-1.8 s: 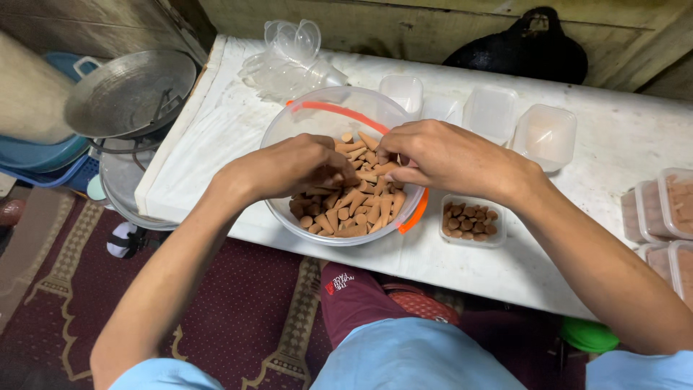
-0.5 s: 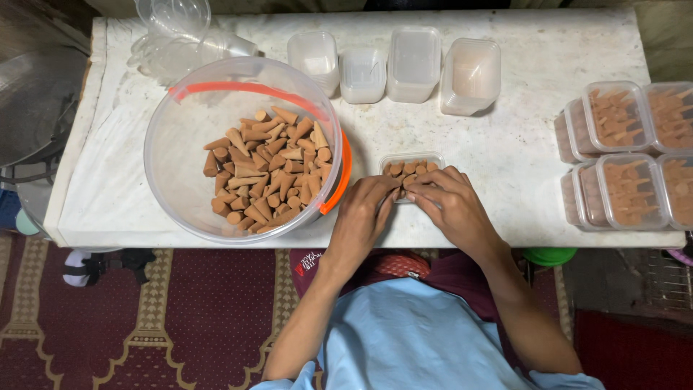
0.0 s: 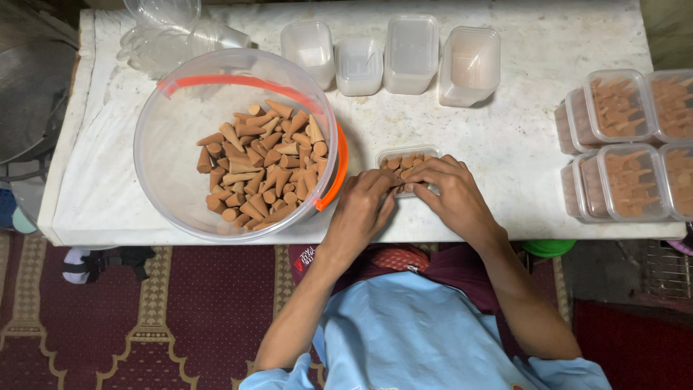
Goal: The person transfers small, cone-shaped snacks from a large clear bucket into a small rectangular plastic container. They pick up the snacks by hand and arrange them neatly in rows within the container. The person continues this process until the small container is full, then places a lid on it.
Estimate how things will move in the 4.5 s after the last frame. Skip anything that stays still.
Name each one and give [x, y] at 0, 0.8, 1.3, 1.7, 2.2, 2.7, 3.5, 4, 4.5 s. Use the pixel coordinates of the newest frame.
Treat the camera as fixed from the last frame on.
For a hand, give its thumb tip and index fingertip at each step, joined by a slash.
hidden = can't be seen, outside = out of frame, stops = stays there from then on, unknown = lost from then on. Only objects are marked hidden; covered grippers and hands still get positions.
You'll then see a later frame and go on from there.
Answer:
left hand: [394, 192]/[398, 188] [379, 188]/[389, 179] [382, 188]/[387, 175] [379, 177]/[379, 171] [385, 188]/[382, 186] [381, 180]/[384, 172] [401, 188]/[400, 170] [406, 176]/[411, 166] [406, 175]/[407, 165]
right hand: [409, 184]/[405, 181] [412, 187]/[409, 185] [396, 188]/[395, 183] [392, 187]/[394, 185] [398, 187]/[400, 183] [423, 172]/[419, 173] [414, 183]/[409, 177] [442, 162]/[433, 157] [441, 186]/[429, 183]

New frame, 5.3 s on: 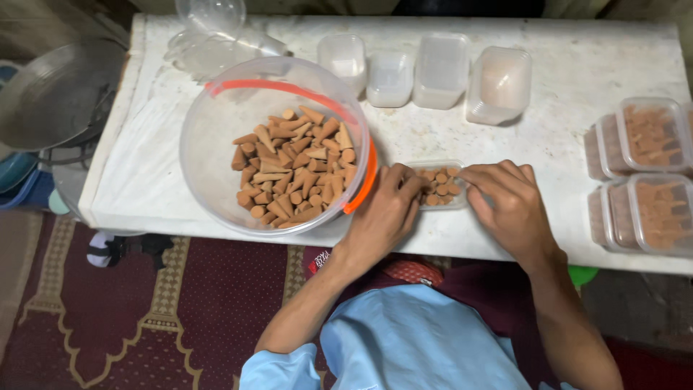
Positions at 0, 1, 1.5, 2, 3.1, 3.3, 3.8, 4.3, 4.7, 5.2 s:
left hand: [414, 199]/[426, 191] [239, 134]/[242, 131] [246, 136]/[245, 134] [238, 133]/[241, 131] [235, 123]/[237, 121] [237, 124]/[238, 123] [239, 125]/[237, 125] [238, 124]/[237, 126] [222, 126]/[232, 115] [197, 120]/[211, 90]
right hand: [471, 183]/[458, 177] [294, 166]/[308, 151] [293, 169]/[306, 155] [299, 136]/[309, 125] [304, 138]/[304, 125] [316, 175]/[316, 164] [314, 180]/[315, 166] [303, 138]/[317, 129] [337, 164]/[331, 155] [278, 159]/[277, 154]

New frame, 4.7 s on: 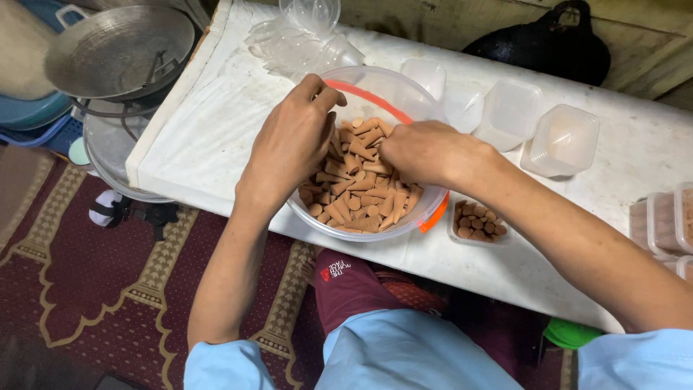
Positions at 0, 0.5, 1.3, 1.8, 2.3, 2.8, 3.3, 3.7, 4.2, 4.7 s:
brown cone snack: hidden hidden hidden hidden hidden [386, 172] [417, 145] [431, 151] stops
left hand: [326, 117]/[338, 109] [312, 106]/[336, 82] [297, 102]/[325, 71] [301, 101]/[325, 73] [303, 103]/[327, 76] [309, 100]/[331, 83] [344, 132]/[345, 113] [347, 205]/[354, 186] [339, 214]/[340, 191] [345, 186]/[339, 174]
right hand: [411, 178]/[407, 169] [359, 161]/[360, 156] [368, 136]/[357, 145] [375, 131]/[382, 139] [348, 134]/[352, 139] [406, 181]/[401, 171] [426, 150]/[417, 137] [427, 154]/[426, 145] stops

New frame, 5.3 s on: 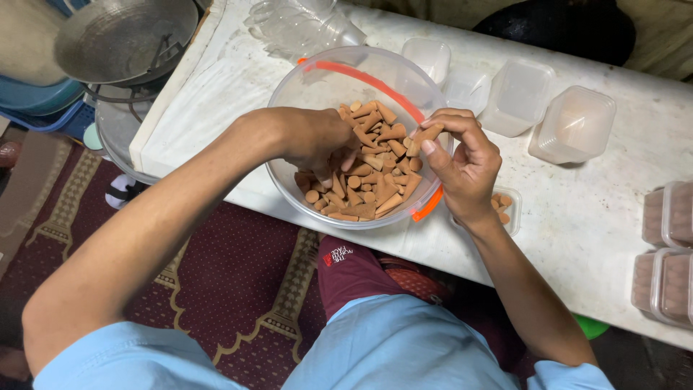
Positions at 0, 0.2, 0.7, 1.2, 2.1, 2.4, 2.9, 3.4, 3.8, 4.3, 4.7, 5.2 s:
brown cone snack: [427, 134] [429, 134] [427, 134] [424, 134] [425, 133] [438, 137] [575, 207] [524, 226] [511, 226] [507, 226] hidden hidden
brown cone snack: hidden hidden hidden hidden hidden [392, 173] [529, 278] hidden hidden hidden hidden hidden
left hand: [324, 187]/[337, 173] [327, 165]/[338, 159] [346, 187]/[365, 181] [355, 185]/[362, 183] [363, 180]/[349, 163] [396, 184]/[424, 134] [534, 290]/[550, 268] [506, 232]/[516, 221] [498, 230]/[510, 219] [489, 226]/[490, 216] [488, 221]/[493, 210] [480, 218]/[488, 208]
right hand: [425, 140]/[427, 127] [425, 140]/[427, 127] [426, 140]/[429, 126] [424, 140]/[424, 126] [424, 139]/[424, 128] [432, 143]/[437, 127] [581, 210]/[589, 180] [522, 229]/[523, 218] [517, 226]/[516, 216] [505, 233]/[509, 223] [513, 233]/[513, 228] [500, 227]/[499, 224]

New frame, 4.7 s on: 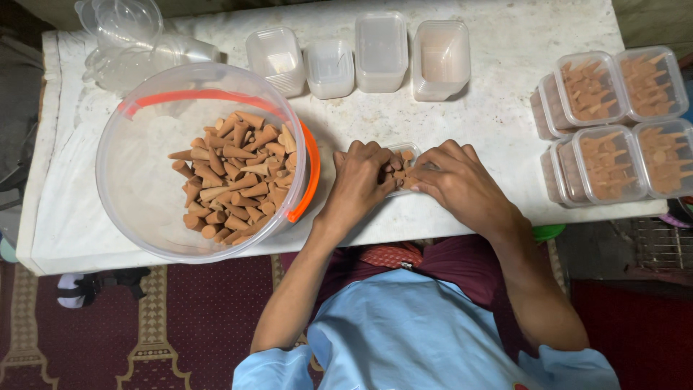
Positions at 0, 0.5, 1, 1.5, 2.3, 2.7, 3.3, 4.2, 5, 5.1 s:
left hand: [392, 183]/[392, 171] [386, 183]/[388, 172] [389, 187]/[389, 171] [395, 187]/[389, 170] [372, 173]/[378, 164] [373, 190]/[376, 178] [380, 190]/[381, 177] [374, 185]/[372, 180] [378, 186]/[390, 161] [379, 186]/[391, 161]
right hand: [414, 187]/[414, 182] [403, 185]/[404, 181] [411, 180]/[410, 179] [422, 177]/[413, 171] [398, 183]/[398, 171] [390, 169]/[398, 167] [400, 171]/[406, 174] [396, 186]/[393, 177] [404, 171]/[396, 161] [405, 168]/[397, 158]

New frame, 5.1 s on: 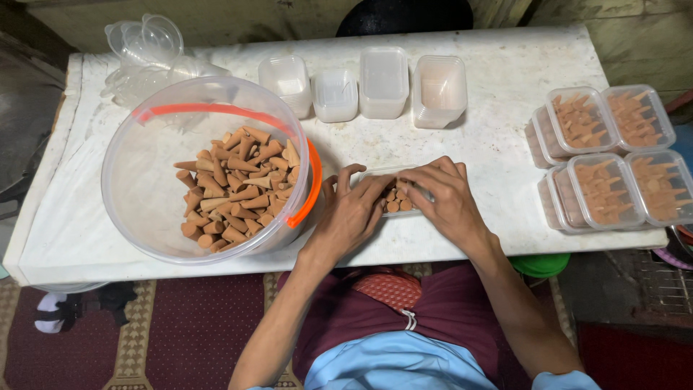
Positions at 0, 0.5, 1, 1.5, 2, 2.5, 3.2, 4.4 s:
left hand: [379, 204]/[391, 180] [381, 204]/[393, 188] [386, 209]/[392, 189] [380, 212]/[376, 188] [382, 225]/[380, 204] [381, 229]/[379, 210] [386, 233]/[386, 206] [389, 228]/[381, 183]
right hand: [405, 187]/[397, 177] [418, 186]/[410, 176] [407, 191]/[401, 180] [400, 194]/[395, 193] [409, 199]/[394, 194] [407, 211]/[396, 212] [427, 197]/[407, 178] [414, 194]/[389, 172]

